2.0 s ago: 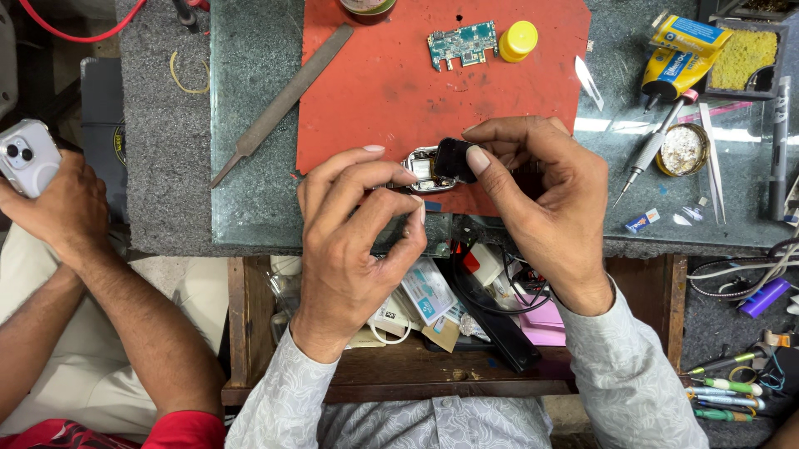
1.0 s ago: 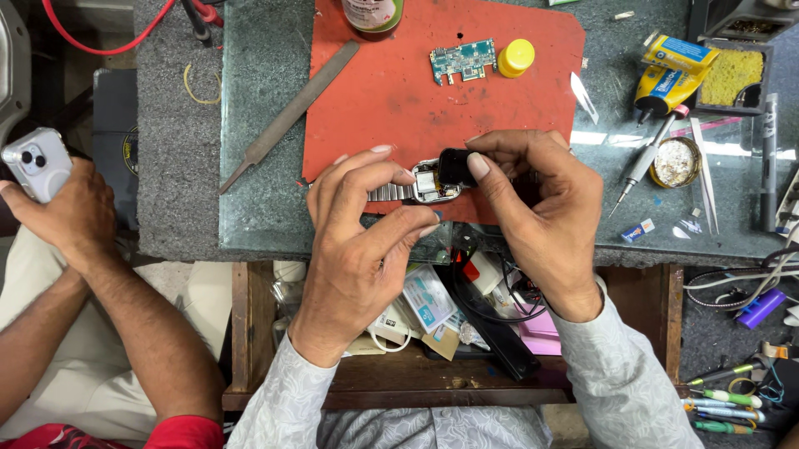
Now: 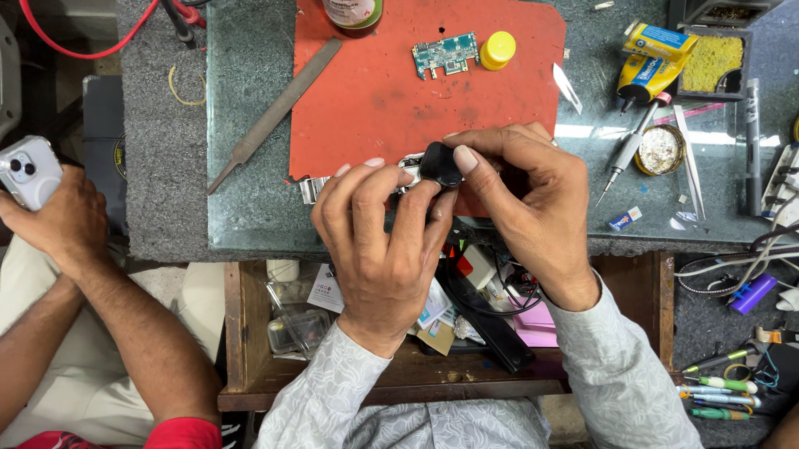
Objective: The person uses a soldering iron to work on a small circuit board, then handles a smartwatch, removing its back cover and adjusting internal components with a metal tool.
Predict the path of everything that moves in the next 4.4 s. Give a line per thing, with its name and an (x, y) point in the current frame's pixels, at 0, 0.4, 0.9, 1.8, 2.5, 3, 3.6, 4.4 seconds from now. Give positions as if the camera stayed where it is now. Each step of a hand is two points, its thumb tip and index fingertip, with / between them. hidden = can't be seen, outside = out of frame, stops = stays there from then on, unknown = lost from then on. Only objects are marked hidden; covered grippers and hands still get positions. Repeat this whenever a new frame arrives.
left hand: (448, 195)/(431, 188) (439, 191)/(427, 186) (439, 207)/(434, 203) (427, 246)/(418, 243) (419, 209)/(417, 191) (412, 190)/(403, 192) (382, 188)/(379, 189) (402, 198)/(375, 105)
right hand: (461, 156)/(454, 143) (469, 159)/(454, 144) (465, 182)/(452, 160) (465, 180)/(450, 154) (467, 180)/(453, 154) (468, 181)/(451, 157) (468, 182)/(450, 158) (469, 187)/(445, 163)

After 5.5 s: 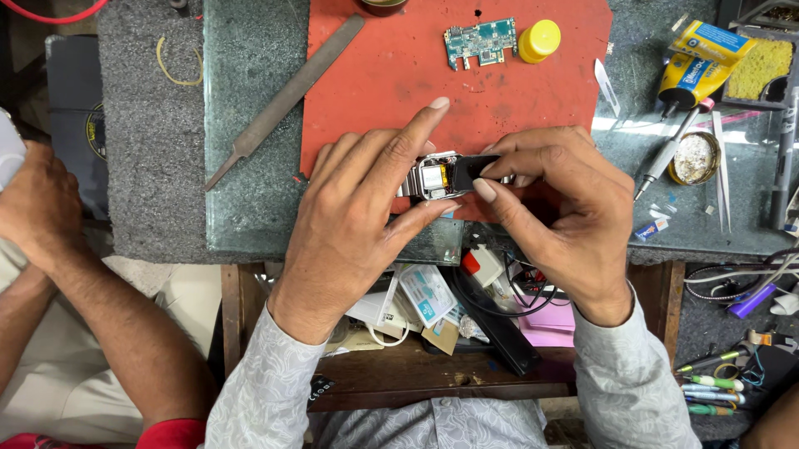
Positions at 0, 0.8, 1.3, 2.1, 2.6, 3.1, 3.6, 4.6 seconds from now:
silver smartwatch with metal band: (436, 177) (444, 173) (452, 171) (439, 174) (435, 177) (427, 172) (429, 165) (429, 160)
long metal tweezers: (722, 172) (722, 172) (722, 172) (722, 172) outside (535, 178) (527, 195) (520, 217)
left hand: (452, 215)/(437, 106) (451, 213)/(442, 105) (454, 202)/(450, 105) (450, 213)/(434, 113) (449, 215)/(426, 116) (445, 213)/(423, 106) (445, 206)/(422, 102) (445, 198)/(421, 96)
right hand: (482, 184)/(493, 171) (502, 166)/(508, 145) outside (727, 204)/(747, 182) (749, 220)/(759, 219) (470, 167)/(481, 157) (462, 172)/(466, 156) (456, 176)/(459, 162)

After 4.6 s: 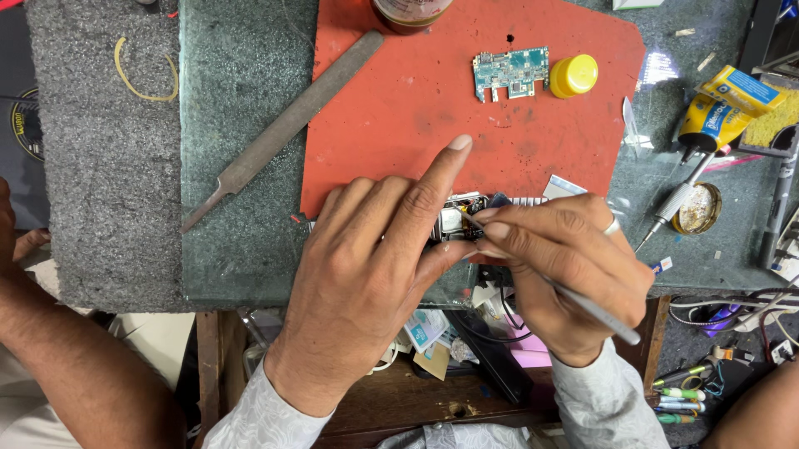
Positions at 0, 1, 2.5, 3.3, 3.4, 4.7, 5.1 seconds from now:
silver smartwatch with metal band: (459, 218) (471, 218) (474, 236) (484, 234) (478, 231) (470, 224) (469, 222)
long metal tweezers: (553, 282) (556, 272) (569, 179) (576, 169) (578, 172) (582, 257) (575, 255)
left hand: (472, 257)/(461, 143) (457, 225)/(461, 186) (455, 229)/(448, 221) (466, 243)/(473, 197) (462, 261)/(464, 203) (464, 265)/(460, 194) (462, 263)/(462, 191)
right hand: (485, 232)/(497, 224) (485, 226)/(509, 225) (500, 193)/(519, 192) (507, 195)/(530, 184) (507, 196)/(531, 185) (514, 232)/(544, 233) (519, 227)/(536, 228)

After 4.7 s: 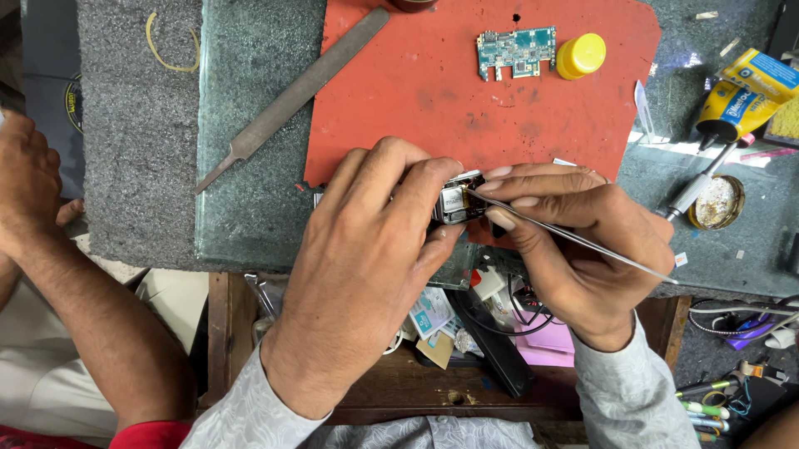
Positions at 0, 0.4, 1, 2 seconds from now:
right hand: (503, 208)/(531, 208) (510, 205)/(525, 204) (492, 198)/(513, 205) (508, 194)/(529, 201)

